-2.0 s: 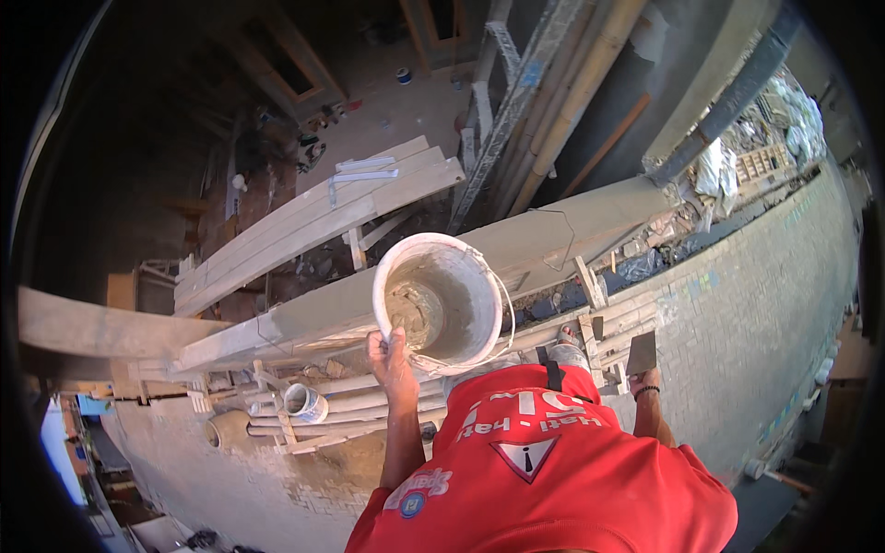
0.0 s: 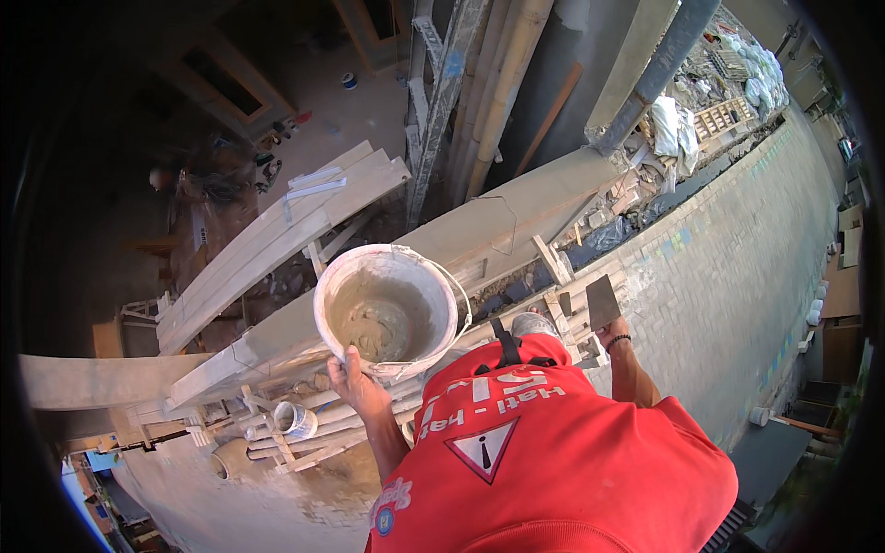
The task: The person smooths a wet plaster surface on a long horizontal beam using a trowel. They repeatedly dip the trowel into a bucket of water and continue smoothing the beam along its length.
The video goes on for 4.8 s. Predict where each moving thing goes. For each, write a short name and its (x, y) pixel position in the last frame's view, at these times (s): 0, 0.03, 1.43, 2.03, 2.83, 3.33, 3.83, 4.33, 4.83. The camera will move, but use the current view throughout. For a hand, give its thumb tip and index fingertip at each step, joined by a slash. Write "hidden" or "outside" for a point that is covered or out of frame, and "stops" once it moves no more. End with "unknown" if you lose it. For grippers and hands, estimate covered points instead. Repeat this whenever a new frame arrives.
white plastic bucket with wire handle: (386, 312) (383, 315) (473, 358) (483, 353) (473, 348) (471, 347) (471, 349) (480, 343) (476, 339)
rectangular plastering trowel: (603, 304) (599, 300) (554, 219) (555, 230) (545, 232) (545, 217) (559, 214) (603, 192) (518, 211)
left hand: (349, 349)/(350, 354) (349, 351)/(349, 356) (438, 385)/(435, 387) (453, 381)/(450, 383) (443, 374)/(439, 379) (444, 372)/(439, 380) (440, 374)/(437, 375) (449, 367)/(445, 371) (453, 360)/(446, 368)
right hand: (608, 307)/(605, 307) (606, 303)/(603, 302) (555, 230)/(564, 222) (559, 241)/(566, 231) (556, 238)/(560, 227) (554, 228)/(560, 215) (558, 230)/(567, 217) (602, 200)/(611, 194) (524, 229)/(532, 216)

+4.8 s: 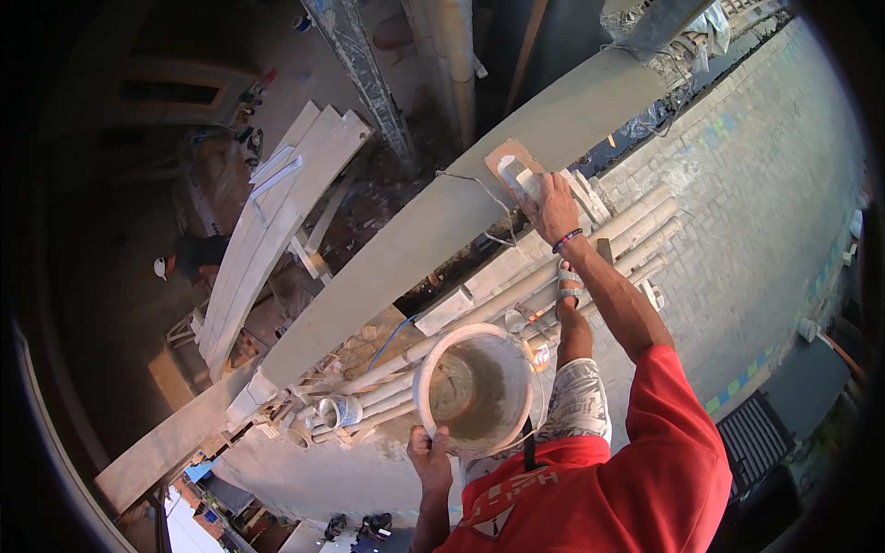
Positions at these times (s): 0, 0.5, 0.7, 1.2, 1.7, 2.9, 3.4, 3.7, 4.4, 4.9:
white plastic bucket with wire handle: (474, 391) (486, 392) (483, 387) (500, 373) (496, 371) (507, 368) (509, 360) (512, 357) stops
rectangular plastering trowel: (517, 171) (622, 104) (562, 119) (633, 86) (492, 165) (595, 94) (631, 92) (628, 102) (622, 95) (558, 122)
left hand: (445, 428)/(438, 440) (449, 430)/(444, 438) (454, 422)/(448, 432) (465, 410)/(459, 420) (468, 409)/(460, 420) (474, 406)/(468, 416) (475, 398)/(468, 407) (476, 395)/(470, 402) (479, 393)/(473, 402) (487, 391)/(480, 399)
right hand: (531, 199)/(540, 177) (616, 115)/(631, 104) (574, 141)/(588, 124) (635, 95)/(648, 86) (511, 185)/(518, 164) (609, 115)/(618, 99) (629, 110)/(644, 91) (626, 120)/(639, 97) (621, 116)/(631, 92) (583, 130)/(584, 100)

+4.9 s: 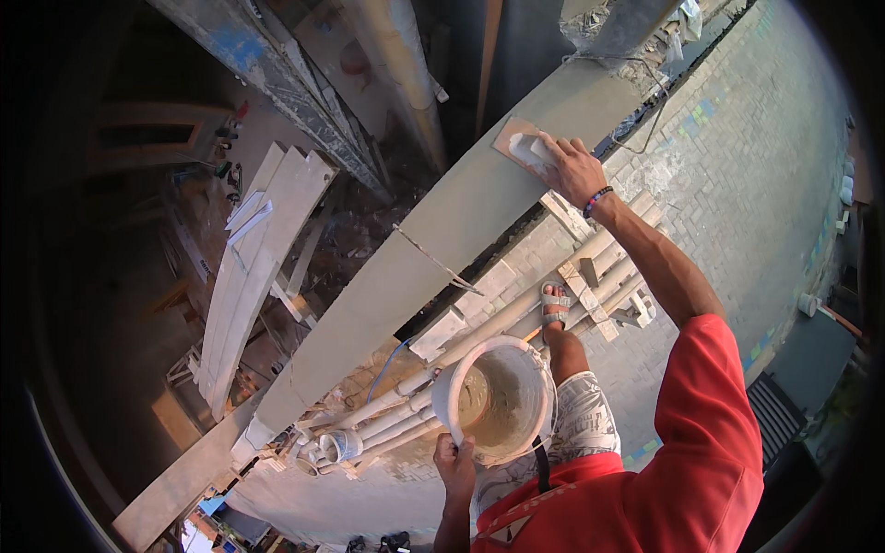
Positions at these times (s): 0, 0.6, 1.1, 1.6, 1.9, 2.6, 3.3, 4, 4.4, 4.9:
white plastic bucket with wire handle: (495, 400) (496, 398) (496, 396) (492, 390) (496, 389) (493, 387) (500, 377) (503, 374) (516, 375) (524, 370)
rectangular plastering trowel: (527, 149) (532, 123) (589, 114) (543, 146) (540, 145) (557, 170) (564, 174) (566, 142) (598, 133) (581, 100)
left hand: (468, 439)/(462, 447) (471, 434)/(466, 442) (469, 431)/(463, 440) (470, 428)/(464, 437) (473, 425)/(467, 434) (469, 423)/(462, 431) (469, 413)/(462, 423) (473, 413)/(467, 418) (483, 410)/(478, 418) (491, 409)/(484, 417)
right hand: (555, 154)/(554, 121) (562, 139)/(565, 106) (585, 139)/(586, 106) (572, 153)/(570, 120) (572, 154)/(570, 122) (584, 176)/(589, 146) (581, 187)/(590, 153) (583, 152)/(595, 125) (602, 149)/(612, 119) (589, 127)/(600, 97)

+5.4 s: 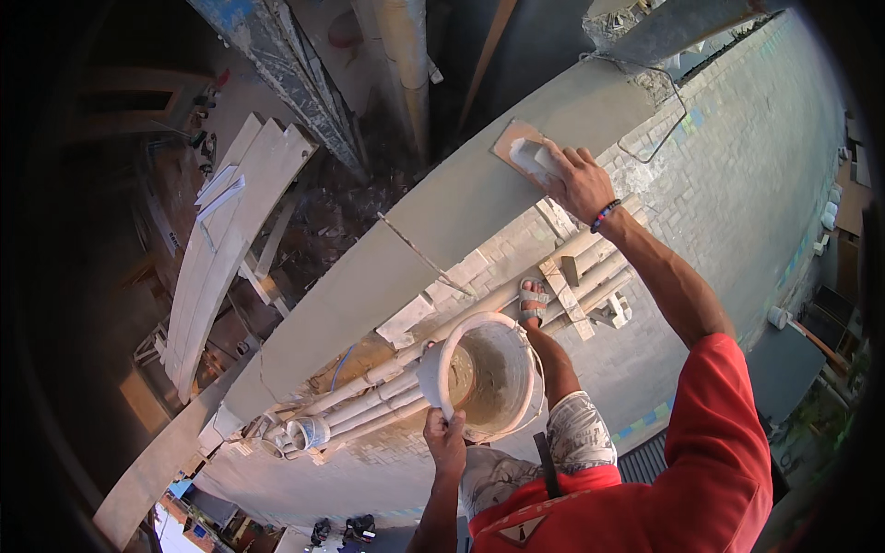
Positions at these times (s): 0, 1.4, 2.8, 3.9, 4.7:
white plastic bucket with wire handle: (480, 376) (479, 377) (509, 362) (512, 356) (545, 326)
rectangular plastering trowel: (528, 155) (546, 151) (590, 99) (587, 94) (560, 123)
left hand: (460, 414)/(453, 424) (459, 408)/(455, 416) (479, 397)/(473, 404) (481, 392)/(475, 399) (510, 362)/(503, 366)
right hand: (556, 168)/(559, 131) (582, 168)/(588, 136) (592, 127)/(604, 97) (600, 125)/(612, 97) (587, 148)/(601, 119)

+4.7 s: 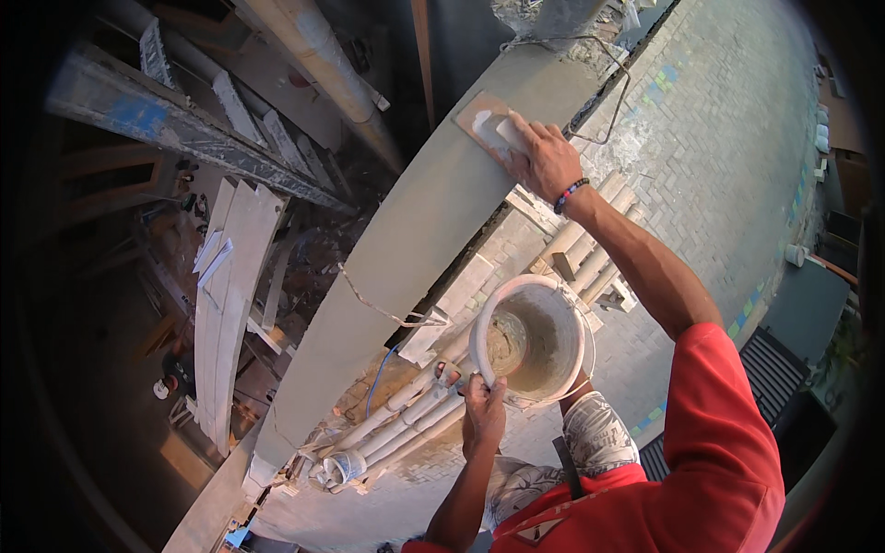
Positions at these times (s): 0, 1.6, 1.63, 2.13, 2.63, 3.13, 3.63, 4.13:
white plastic bucket with wire handle: (528, 340) (616, 250) (619, 249) (610, 255) stops
rectangular plastering trowel: (491, 130) (642, 412) (641, 415) (637, 389) (635, 371) (638, 338) (607, 313) (624, 320)
small dark sponge block: (564, 265) hidden hidden (563, 263) (532, 339) (421, 390) hidden hidden
left hand: (500, 382)/(495, 386) (583, 258)/(584, 252) (589, 256)/(590, 250) (579, 278)/(566, 265) (540, 346)/(535, 338) (442, 392)/(437, 389) (435, 446)/(435, 445) (410, 452)/(407, 451)
right hand: (527, 148)/(534, 112) (648, 413)/(641, 411) (647, 416)/(640, 412) (644, 396)/(638, 389) (646, 373)/(636, 368) (652, 338)/(641, 341) (625, 308)/(616, 320) (644, 321)/(633, 325)

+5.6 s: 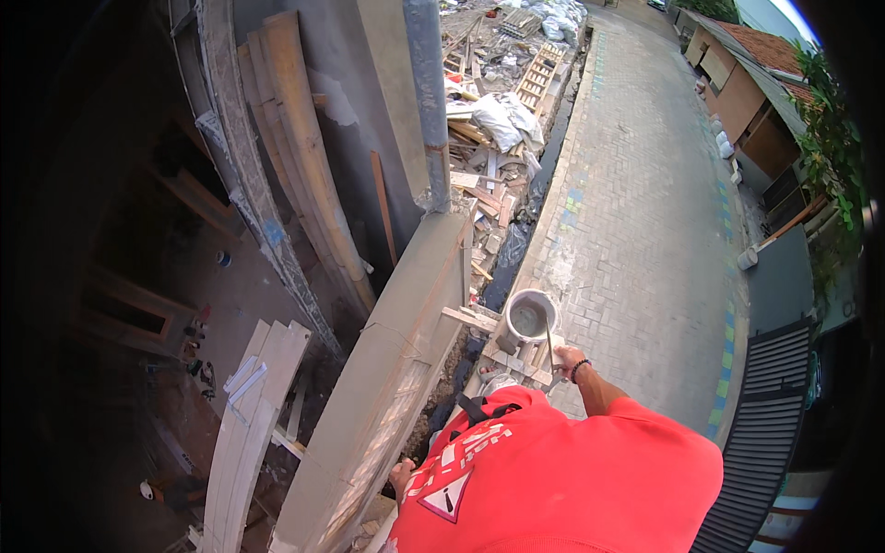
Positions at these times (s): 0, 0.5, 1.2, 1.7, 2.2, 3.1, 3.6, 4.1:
rectangular plastering trowel: (552, 351) (566, 355) (457, 235) (456, 250) (426, 255) (448, 236) (424, 286) (445, 284)
left hand: (408, 455)/(416, 463) (421, 469)/(425, 472) (466, 489)/(471, 492) (471, 482)/(476, 485) (472, 471)/(478, 475) (471, 473)/(475, 476) (462, 463)/(468, 468) (453, 471)/(460, 475)
right hand: (561, 349)/(561, 350) (568, 354)/(570, 353) (467, 241)/(469, 228) (461, 259)/(460, 240) (442, 261)/(431, 246) (452, 248)/(447, 231) (441, 291)/(430, 275) (459, 286)/(452, 271)

